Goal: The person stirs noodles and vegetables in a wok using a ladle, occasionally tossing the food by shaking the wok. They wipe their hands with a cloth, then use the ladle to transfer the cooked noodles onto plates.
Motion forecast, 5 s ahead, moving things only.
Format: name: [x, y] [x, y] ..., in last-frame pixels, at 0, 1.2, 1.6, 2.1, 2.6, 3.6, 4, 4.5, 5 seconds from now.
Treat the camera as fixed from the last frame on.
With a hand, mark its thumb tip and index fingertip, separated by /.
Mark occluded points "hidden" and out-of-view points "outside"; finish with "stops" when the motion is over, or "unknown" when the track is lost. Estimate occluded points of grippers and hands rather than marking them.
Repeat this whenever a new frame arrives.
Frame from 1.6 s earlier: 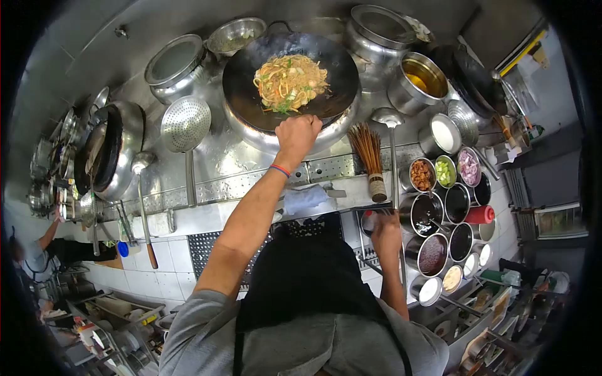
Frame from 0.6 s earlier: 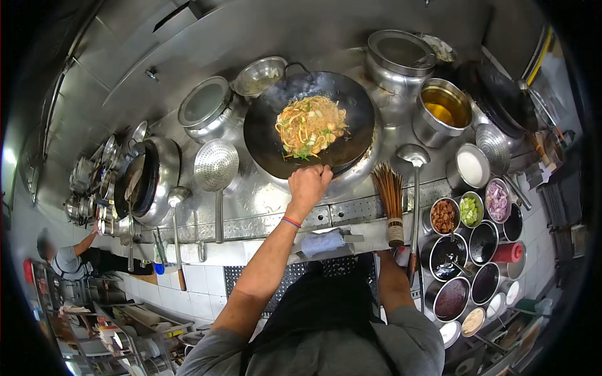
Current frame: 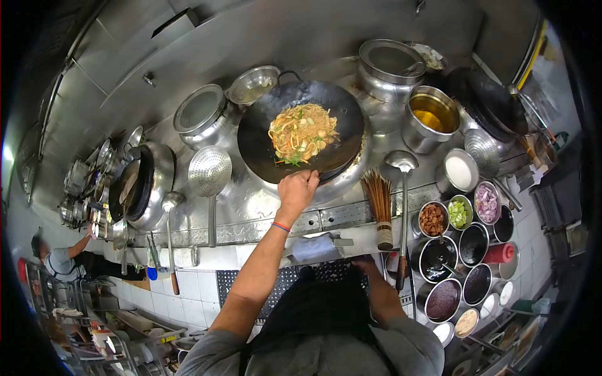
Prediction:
black wok: [301, 131] [307, 137] [303, 140] [304, 139] [308, 138] [323, 133] [316, 127] [319, 125] [322, 132]
stir-fried noodles with vegetables: [302, 133] [311, 140] [306, 143] [308, 144] [313, 144] [325, 140] [317, 133] [316, 132] [322, 138]
left hand: [317, 173]/[308, 184] [313, 167]/[305, 169] [318, 168]/[309, 168] [317, 165]/[308, 166] [317, 167]/[306, 168] [301, 158]/[291, 154] [287, 151]/[281, 142] [287, 146]/[282, 138] [295, 152]/[286, 150]
right hand: [348, 265]/[352, 257] [353, 300]/[353, 303] [351, 323]/[349, 325] [347, 323]/[348, 324] [362, 317]/[364, 321] [347, 306]/[359, 318] [360, 309]/[366, 318] [366, 302]/[366, 302] [373, 288]/[373, 291]

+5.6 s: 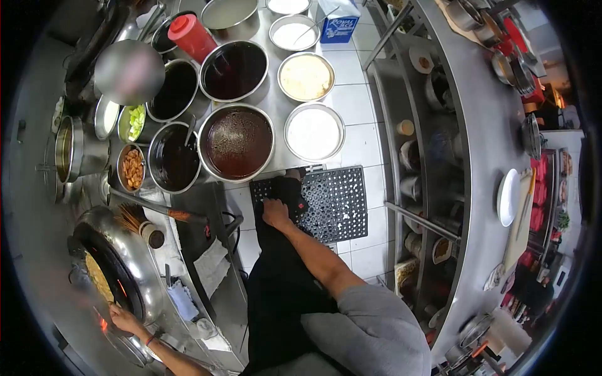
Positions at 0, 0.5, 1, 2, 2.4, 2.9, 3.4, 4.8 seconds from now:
black wok: [92, 277] [91, 278] [91, 277] [93, 277] [95, 283] [99, 291] [99, 304] [100, 314]
stir-fried noodles with vegetables: [98, 277] [97, 279] [97, 278] [98, 277] [98, 276] [97, 285] [100, 303] [102, 314]
right hand: [266, 210]/[267, 204] [257, 212]/[259, 209] [261, 209]/[264, 208] [289, 212]/[292, 204] [321, 219]/[321, 212] [301, 214]/[303, 209] [296, 206]/[299, 202] [281, 185]/[285, 179]

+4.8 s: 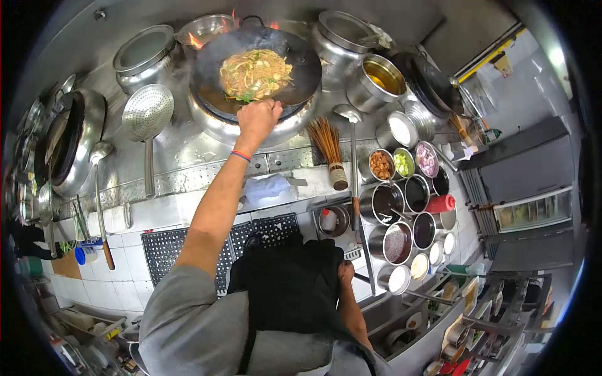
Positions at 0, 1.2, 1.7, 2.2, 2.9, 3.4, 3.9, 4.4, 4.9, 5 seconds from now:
black wok: [256, 71] [251, 76] [247, 72] stops
stir-fried noodles with vegetables: [255, 74] [253, 55] [246, 74] stops
left hand: [280, 104]/[270, 112] [265, 120]/[257, 128] [270, 104]/[264, 114] stops
right hand: [341, 260]/[342, 261] [331, 250]/[332, 251] [331, 250]/[331, 253] [332, 253]/[333, 256] [336, 260]/[337, 263] [336, 261]/[336, 264] [334, 263]/[334, 266] [335, 259]/[334, 262] stops

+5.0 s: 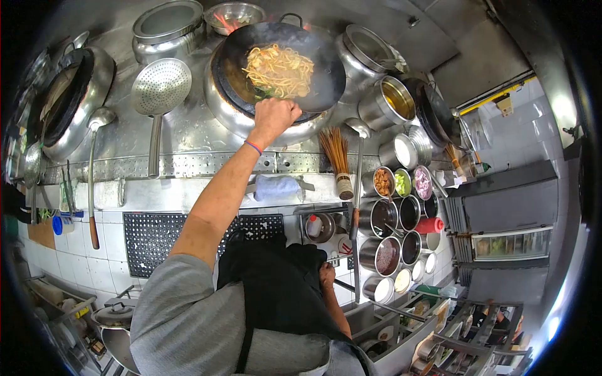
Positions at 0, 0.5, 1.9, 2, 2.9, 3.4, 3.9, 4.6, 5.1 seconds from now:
black wok: [280, 67] [282, 67] [282, 67] [280, 69] [284, 80] [284, 69] stops
stir-fried noodles with vegetables: [278, 70] [280, 71] [280, 71] [278, 72] [295, 54] [281, 74] stops
left hand: [297, 107]/[289, 112] [297, 106]/[288, 113] [296, 107]/[289, 114] [297, 114]/[289, 120] [290, 132]/[279, 140] [297, 106]/[290, 114] stops

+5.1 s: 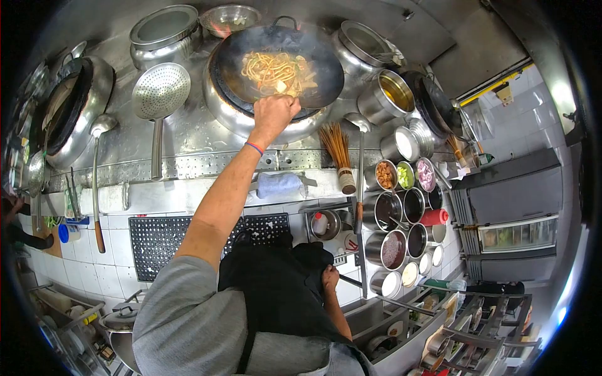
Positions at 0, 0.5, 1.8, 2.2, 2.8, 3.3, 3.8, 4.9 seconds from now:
black wok: [279, 68] [279, 68] [279, 68] [278, 68] [279, 68] [280, 72] [283, 82] [276, 68]
stir-fried noodles with vegetables: [277, 73] [277, 74] [278, 73] [277, 73] [277, 72] [277, 74] [263, 78] [277, 70]
left hand: [298, 101]/[287, 109] [300, 102]/[289, 110] [300, 102]/[289, 109] [299, 103]/[289, 109] [299, 102]/[289, 109] [301, 101]/[290, 108] [309, 98]/[301, 101] [298, 102]/[291, 107]

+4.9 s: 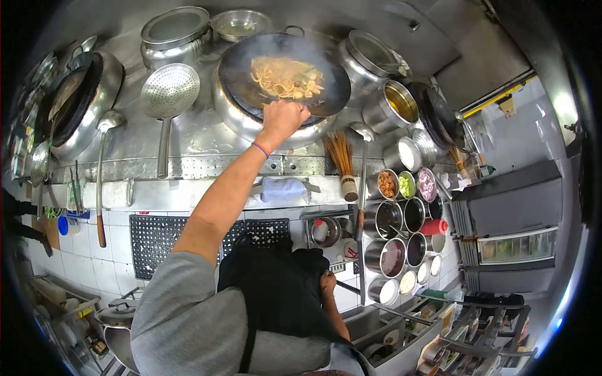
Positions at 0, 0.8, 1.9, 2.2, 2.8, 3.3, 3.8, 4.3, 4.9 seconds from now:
black wok: [285, 75] [288, 75] [287, 74] [289, 75] [286, 74] [288, 74] [287, 74] [291, 90] [288, 83]
stir-fried noodles with vegetables: [286, 77] [286, 77] [287, 76] [289, 77] [286, 76] [287, 76] [287, 75] [282, 87] [293, 66]
left hand: [305, 109]/[298, 114] [306, 109]/[300, 115] [306, 109]/[298, 115] [306, 109]/[297, 116] [307, 108]/[297, 116] [306, 109]/[299, 115] [306, 109]/[298, 115] [314, 116]/[304, 121] [298, 132]/[288, 139]
right hand: [326, 269]/[325, 272] [322, 282]/[319, 283] [329, 277]/[326, 279] [329, 276]/[327, 278] stops

